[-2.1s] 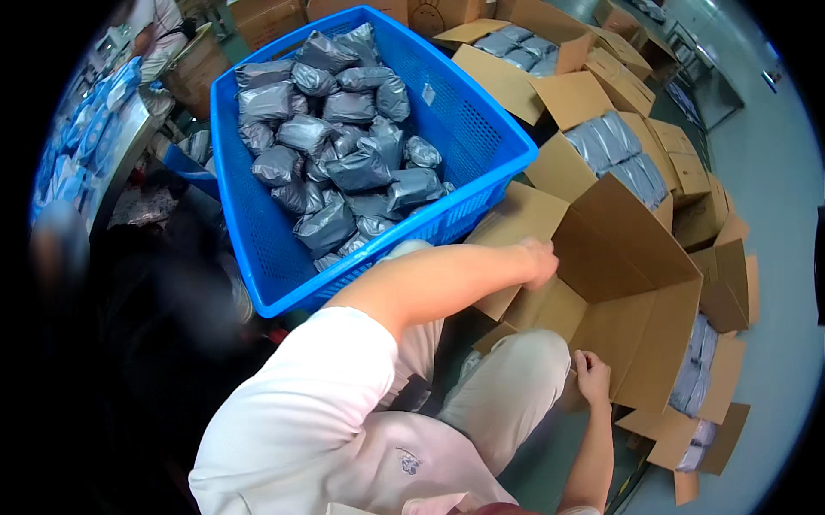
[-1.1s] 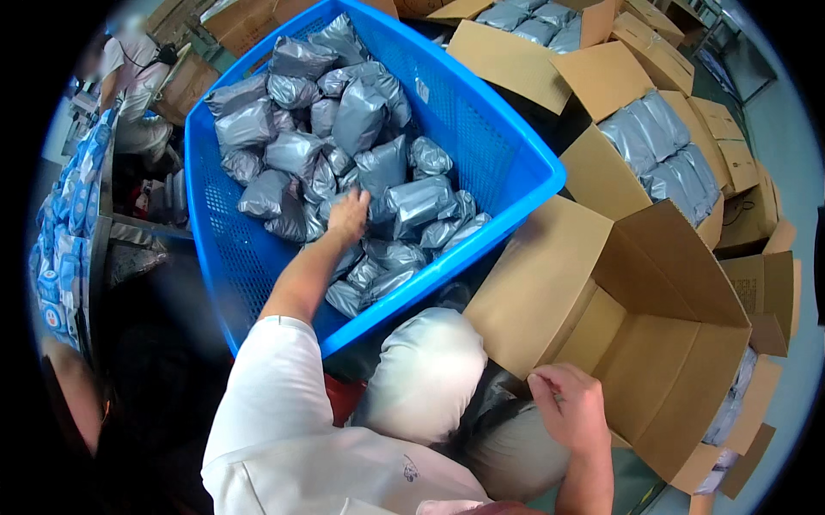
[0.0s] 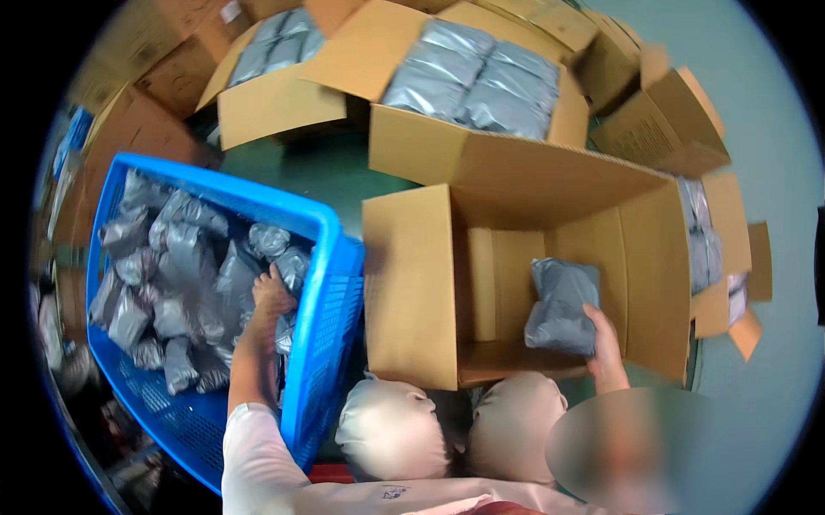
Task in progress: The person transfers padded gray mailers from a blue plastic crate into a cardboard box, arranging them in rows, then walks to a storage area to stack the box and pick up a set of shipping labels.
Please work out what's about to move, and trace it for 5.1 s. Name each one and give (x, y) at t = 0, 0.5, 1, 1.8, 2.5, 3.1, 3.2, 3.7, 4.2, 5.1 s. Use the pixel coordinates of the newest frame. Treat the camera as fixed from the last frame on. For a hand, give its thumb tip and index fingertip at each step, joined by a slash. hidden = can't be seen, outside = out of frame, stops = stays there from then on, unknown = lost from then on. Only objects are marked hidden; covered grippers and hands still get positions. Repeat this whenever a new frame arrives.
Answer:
gray padded mailer: (563, 306) (534, 297) (555, 273) (540, 246) stops
gray padded mailer: (268, 313) (142, 283) (520, 270) (512, 259) stops
gray padded mailer: hidden hidden hidden hidden (294, 377) (285, 364) (264, 354) (214, 379) (580, 312) (523, 242)
gray padded mailer: hidden hidden hidden hidden hidden hidden hidden (243, 391) (260, 361) (488, 244)
left hand: (296, 301)/(268, 264) (118, 360)/(134, 325) (530, 270)/(510, 265) (533, 298)/(533, 284) (280, 373)/(262, 347) (296, 382)/(271, 339) (259, 359)/(230, 328) (223, 303)/(217, 293) (278, 383)/(255, 372) (499, 254)/(470, 207)
right hand: (587, 306)/(577, 302) (530, 300)/(549, 292) (546, 277)/(565, 266) (521, 286)/(525, 278) (540, 302)/(539, 295) (503, 309)/(500, 288) (471, 330)/(468, 291) (366, 333)/(413, 173) (597, 328)/(628, 287) (503, 276)/(531, 241)

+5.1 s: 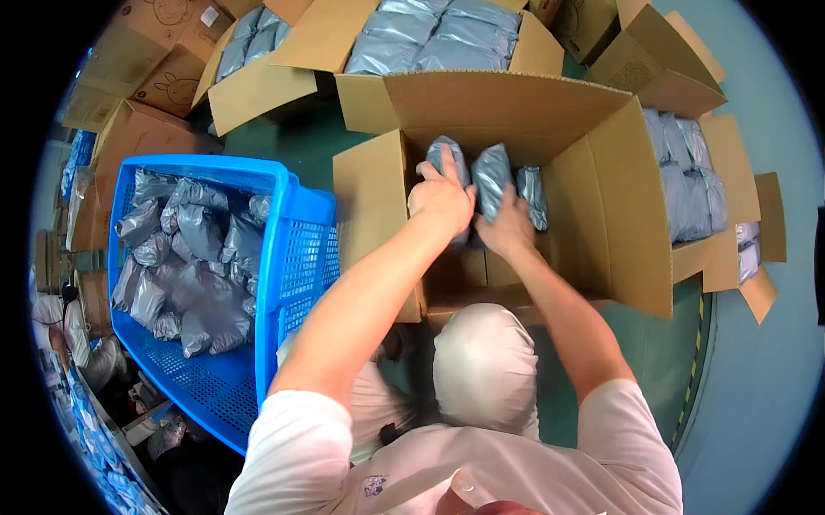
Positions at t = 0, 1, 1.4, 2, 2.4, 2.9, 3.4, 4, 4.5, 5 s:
gray padded mailer: (491, 180) (469, 200) stops
gray padded mailer: (447, 180) hidden hidden hidden hidden hidden hidden (437, 200) stops
gray padded mailer: hidden hidden hidden (282, 328) (301, 348) (152, 305) (437, 164) (553, 240) (539, 256) (538, 254)
gray padded mailer: hidden hidden hidden hidden (313, 294) (317, 264) (322, 231) (280, 227) (204, 222) (481, 217)
left hand: (470, 194)/(439, 151) (253, 299)/(246, 299) (220, 219)/(212, 203) (268, 263)/(256, 247) (308, 330)/(289, 318) (181, 265)/(162, 234) (298, 250)/(274, 243) (314, 244)/(303, 235) (173, 241)/(167, 210) (499, 220)/(455, 197)
right hand: (482, 218)/(512, 184) (497, 228)/(497, 223) (510, 238)/(515, 232) (495, 247)/(502, 237) (504, 236)/(506, 225) (271, 274)/(279, 167) (467, 201)/(496, 147) (561, 257)/(587, 229) (533, 261)/(555, 235) (529, 282)/(540, 256)

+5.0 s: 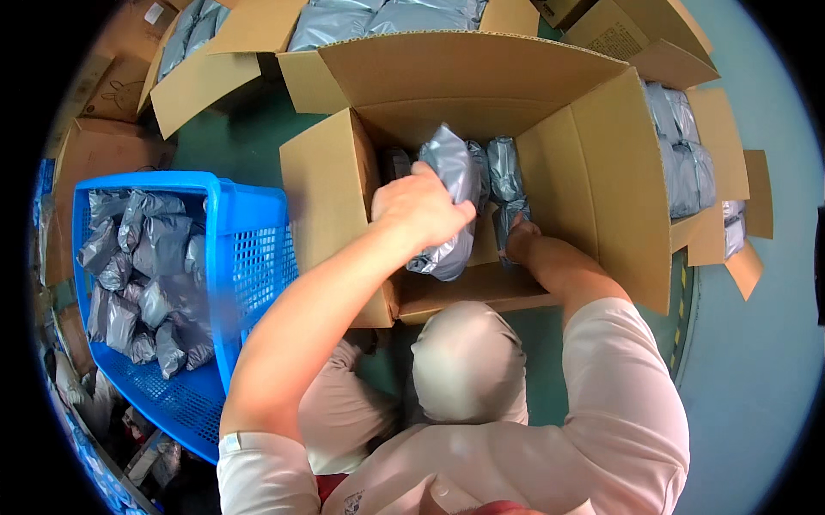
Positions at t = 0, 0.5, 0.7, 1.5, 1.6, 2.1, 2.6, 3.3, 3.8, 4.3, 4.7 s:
gray padded mailer: (445, 200) (456, 226) (444, 233) (464, 233) (495, 238) (490, 234) (491, 247) (480, 238) stops
gray padded mailer: (164, 245) (164, 245) (164, 245) (164, 245) (164, 245) (164, 245) (164, 245) (174, 236) (173, 258) (283, 208) (539, 201)
gray padded mailer: (169, 352) (169, 352) (169, 352) (169, 352) (169, 352) (169, 352) (169, 352) (169, 352) (169, 352) (169, 352) (200, 340)
left hand: (466, 206)/(413, 182) (473, 276)/(459, 267) (439, 288)/(445, 264) (439, 345)/(436, 303) (438, 348)/(438, 306) (441, 354)/(436, 309) (272, 284)/(268, 263) (187, 250)/(153, 231) (178, 264)/(162, 270) (166, 296)/(151, 298) (181, 337)/(167, 339)
right hand: (504, 258)/(513, 229) (516, 247)/(512, 225) (457, 238)/(450, 204) (471, 258)/(479, 238) (479, 245)/(490, 230) (479, 238)/(502, 238) (470, 232)/(492, 237) (506, 229)/(511, 237) (425, 234)/(432, 219) (291, 295)/(314, 167) (534, 233)/(579, 178)

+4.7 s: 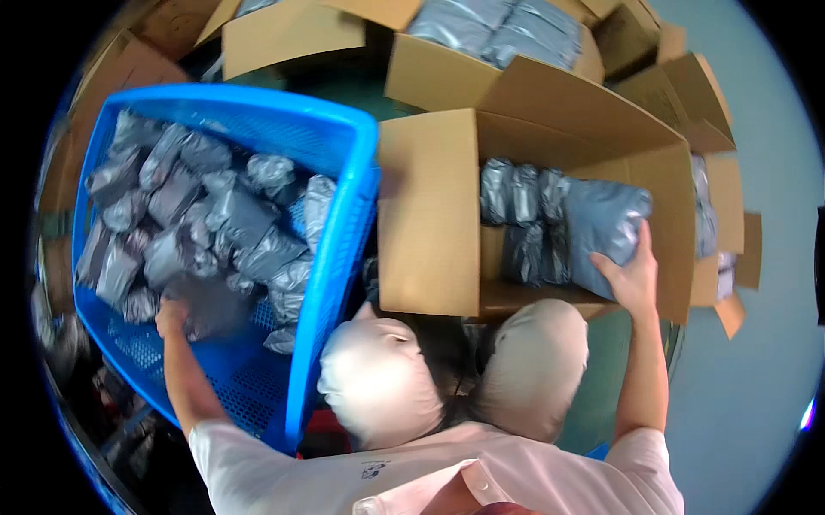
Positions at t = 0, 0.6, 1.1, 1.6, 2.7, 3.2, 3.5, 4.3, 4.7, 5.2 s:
gray padded mailer: (603, 232) (540, 249) (499, 246) (490, 258) hidden hidden (506, 256) stops
gray padded mailer: (204, 306) (460, 183) (480, 251) stops
gray padded mailer: hidden hidden hidden hidden (193, 179) (193, 179) (209, 182) (509, 132) (640, 223) (660, 252)
gray padded mailer: (242, 216) (242, 216) (242, 216) (242, 216) (242, 216) (242, 216) (242, 216) (242, 216) (249, 199) (270, 182)
left hand: (183, 299)/(165, 297) (446, 193)/(446, 182) (525, 287)/(508, 269) (527, 343)/(516, 312) (546, 298)/(528, 274) (241, 199)/(236, 217) (236, 199)/(233, 208) (244, 221)/(275, 234) (254, 207)/(209, 205) (278, 208)/(247, 196)
right hand: (600, 257)/(637, 219) (540, 248)/(567, 232) (505, 269)/(529, 248) (501, 253)/(506, 232) (510, 229)/(501, 205) (577, 251)/(575, 222) (645, 224)/(639, 213) (643, 171)/(558, 117) (686, 258)/(661, 214) (667, 278)/(652, 247)

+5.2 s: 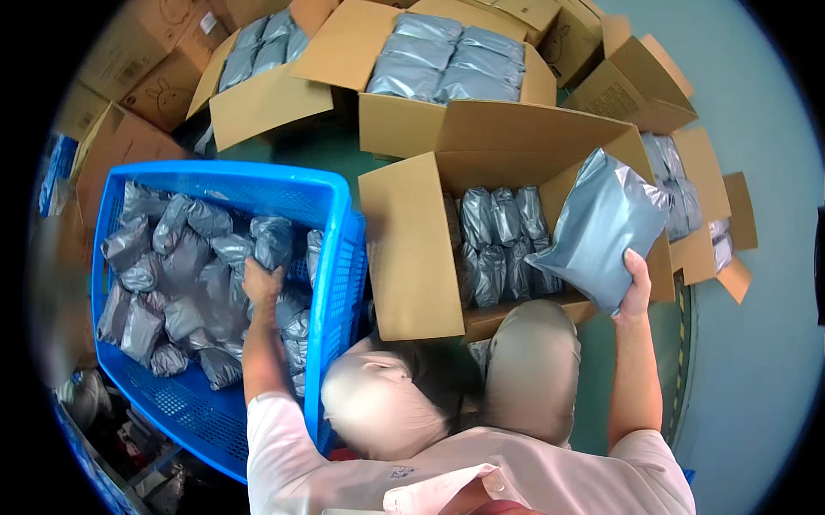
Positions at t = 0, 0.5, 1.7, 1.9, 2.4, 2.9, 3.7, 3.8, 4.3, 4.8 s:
gray padded mailer: (603, 232) (597, 253) (539, 209) stops
gray padded mailer: (269, 245) (206, 237) (501, 211) (501, 206) (515, 201) stops
gray padded mailer: hidden hidden hidden hidden hidden (280, 342) (294, 312) (290, 311) (307, 234) (601, 228)
left hand: (280, 267)/(251, 260) (205, 283)/(184, 239) (530, 333)/(534, 303) (524, 346)/(518, 316) (522, 350)/(506, 319) (525, 330)/(504, 306) (312, 324)/(289, 321) (308, 324)/(291, 325) (224, 258)/(261, 235) (259, 311)/(243, 296)
right hand: (631, 253)/(614, 231) (584, 260)/(605, 244) (529, 235)/(554, 210) (506, 218)/(537, 190) (513, 228)/(530, 198) (488, 250)/(496, 230) (467, 263)/(464, 237) (450, 275)/(443, 248) (405, 266)/(381, 175) (638, 241)/(608, 228)

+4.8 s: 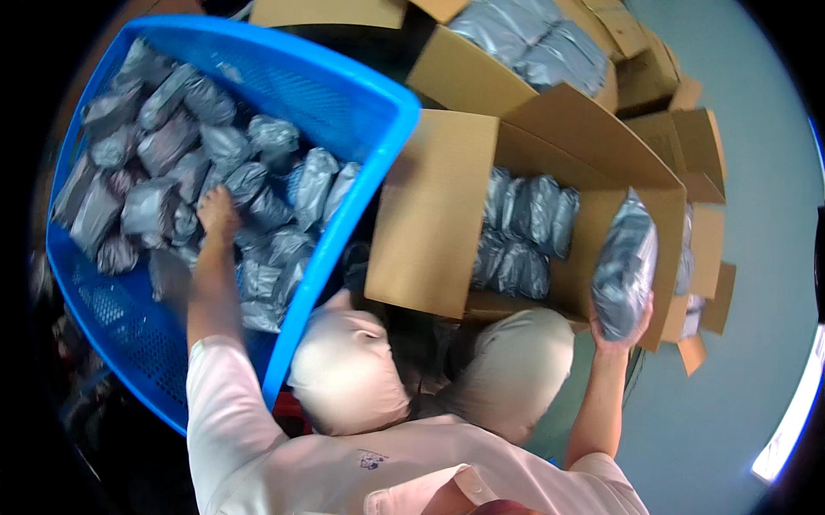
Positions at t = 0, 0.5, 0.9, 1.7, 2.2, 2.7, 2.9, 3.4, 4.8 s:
gray padded mailer: (624, 268) (579, 270) (576, 238) (514, 197) (516, 203) (516, 203) (516, 203) (516, 203) hidden
gray padded mailer: (239, 191) (198, 169) (530, 197) (498, 186) stops
gray padded mailer: (256, 215) (256, 215) (256, 215) (256, 215) (256, 215) (246, 206) (242, 203) (218, 187) (565, 217)
gray padded mailer: hidden hidden hidden hidden (274, 265) (274, 265) (274, 265) (274, 265) (292, 232)
left hand: (231, 216)/(220, 195) (178, 213)/(178, 156) (548, 241)/(531, 158) (499, 307)/(492, 271) (243, 162)/(249, 165) (265, 231)/(259, 191) (268, 227)/(265, 196) (205, 193)/(196, 185) (271, 249)/(265, 231)
right hand: (650, 295)/(628, 270) (584, 272)/(585, 260) (550, 241)/(587, 225) (492, 232)/(508, 216) (536, 266)/(537, 261) (549, 276)/(550, 271) (544, 276)/(548, 271) (551, 262)/(556, 234) (614, 230)/(575, 206)

